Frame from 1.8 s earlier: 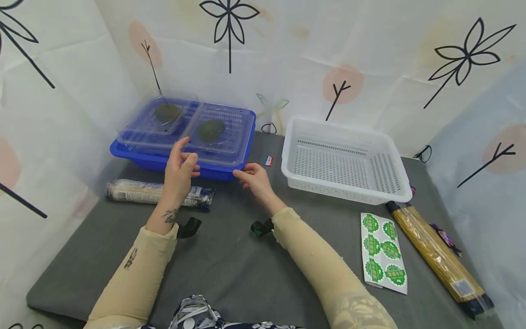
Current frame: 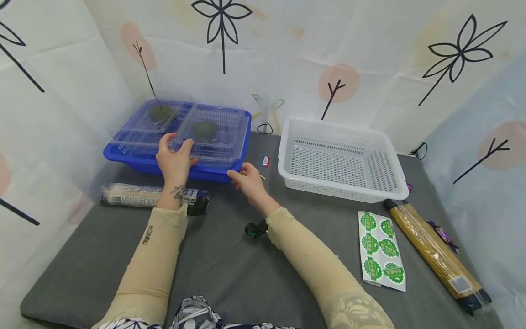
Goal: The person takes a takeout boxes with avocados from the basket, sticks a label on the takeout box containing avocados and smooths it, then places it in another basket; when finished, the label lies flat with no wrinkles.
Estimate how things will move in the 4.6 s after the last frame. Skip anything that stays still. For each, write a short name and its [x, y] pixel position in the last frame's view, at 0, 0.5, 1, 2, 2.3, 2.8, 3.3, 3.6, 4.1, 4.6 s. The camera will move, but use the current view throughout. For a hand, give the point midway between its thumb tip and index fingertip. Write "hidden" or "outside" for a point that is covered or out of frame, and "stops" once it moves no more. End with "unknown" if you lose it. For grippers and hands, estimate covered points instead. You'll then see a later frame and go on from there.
clear takeout box with avocado: [210, 135] [211, 134] [210, 130] [229, 137] [241, 151] [254, 184] [261, 217] [261, 240] [267, 238] [280, 240]
left hand: [178, 135] [178, 136] [174, 133] [189, 144] [194, 158] [208, 196] [213, 217] [226, 232] [239, 231] [238, 222]
right hand: [226, 172] [226, 171] [226, 171] [255, 172] [283, 159] [291, 180] [300, 207] [299, 231] [299, 232] [336, 221]

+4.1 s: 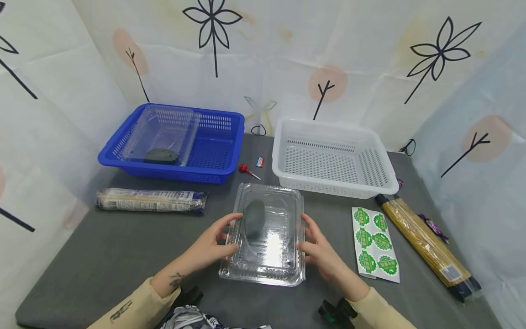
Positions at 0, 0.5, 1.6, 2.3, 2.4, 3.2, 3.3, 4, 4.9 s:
white sheet of green labels: [375, 244] [375, 244] [333, 226] [263, 208] [255, 201] [247, 206] [244, 207] [183, 248] [191, 246]
round green label: [388, 265] [388, 265] [356, 254] [297, 221] [292, 210] [285, 215] [287, 215] [307, 202] [294, 199]
round green label: [382, 241] [382, 241] [346, 220] [275, 195] [267, 187] [261, 199] [257, 201] [194, 243] [190, 251]
left hand: [236, 231] [235, 222] [239, 220] [262, 213] [258, 208] [259, 221] [252, 223] [173, 252] [216, 211]
right hand: [295, 229] [331, 217] [347, 213] [295, 216] [291, 215] [287, 218] [291, 216] [311, 204] [297, 202]

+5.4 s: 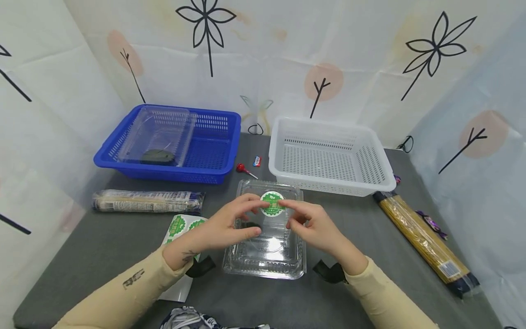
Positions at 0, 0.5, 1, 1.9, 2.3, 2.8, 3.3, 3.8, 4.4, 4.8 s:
clear takeout box with avocado: [266, 229] [266, 229] [266, 229] [266, 229] [266, 229] [266, 229] [268, 229] [268, 239] [297, 223] [327, 169]
round green label: [272, 204] [270, 216] [268, 217] [268, 218] [268, 218] [268, 218] [268, 218] [270, 222] [302, 201] [329, 151]
left hand: [261, 219] [263, 232] [263, 233] [251, 230] [237, 220] [241, 229] [239, 230] [234, 230] [259, 202] [291, 157]
right hand: [280, 212] [272, 225] [268, 229] [316, 201] [391, 186] [383, 179] stops

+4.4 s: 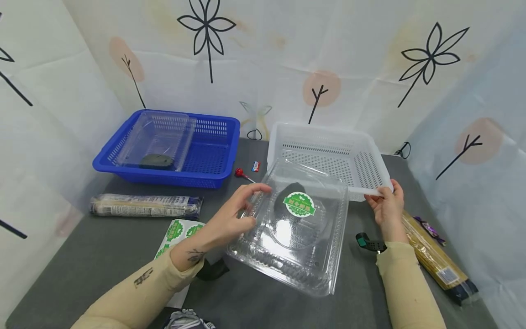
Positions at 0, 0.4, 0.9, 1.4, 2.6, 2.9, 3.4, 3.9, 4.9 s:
clear takeout box with avocado: [293, 227] [324, 173] [349, 152] [347, 158] [352, 164] [353, 164] [345, 163] stops
round green label: [299, 205] [326, 156] [347, 133] [344, 141] [348, 152] stops
left hand: [256, 206] [289, 162] [323, 136] [326, 142] [335, 151] [338, 146] [282, 125] [153, 157] [119, 167]
right hand: [380, 182] [381, 183] [381, 183] [382, 182] [383, 182] [382, 183] [381, 183] [382, 185] [285, 135]

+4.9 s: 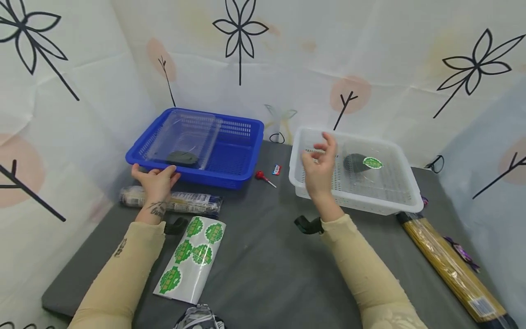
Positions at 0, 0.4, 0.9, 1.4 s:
right hand: [309, 142] [224, 133] [187, 143] [186, 144]

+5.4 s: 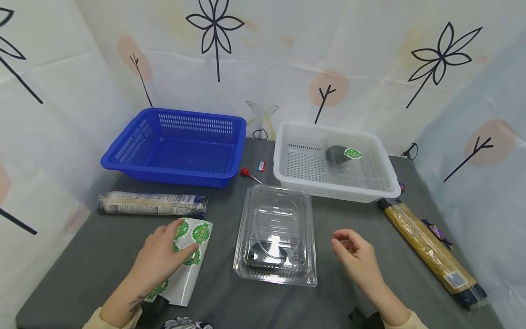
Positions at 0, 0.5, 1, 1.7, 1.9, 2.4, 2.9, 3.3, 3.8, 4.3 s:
white sheet of green labels: [184, 261] [189, 257] [233, 198] [253, 207] [253, 207] [237, 207] [191, 250] [204, 264] stops
round green label: [193, 257] [202, 254] [245, 188] [271, 208] [267, 206] [272, 210] [283, 217] [279, 216] stops
left hand: [189, 235] [182, 244] [230, 201] [253, 211] [250, 208] [228, 203] [179, 234] [186, 220] [273, 240] [271, 240]
right hand: [326, 239] [332, 232] [285, 217] [272, 211] [275, 215] [282, 220] [283, 212] [282, 219] [278, 224] [280, 234]

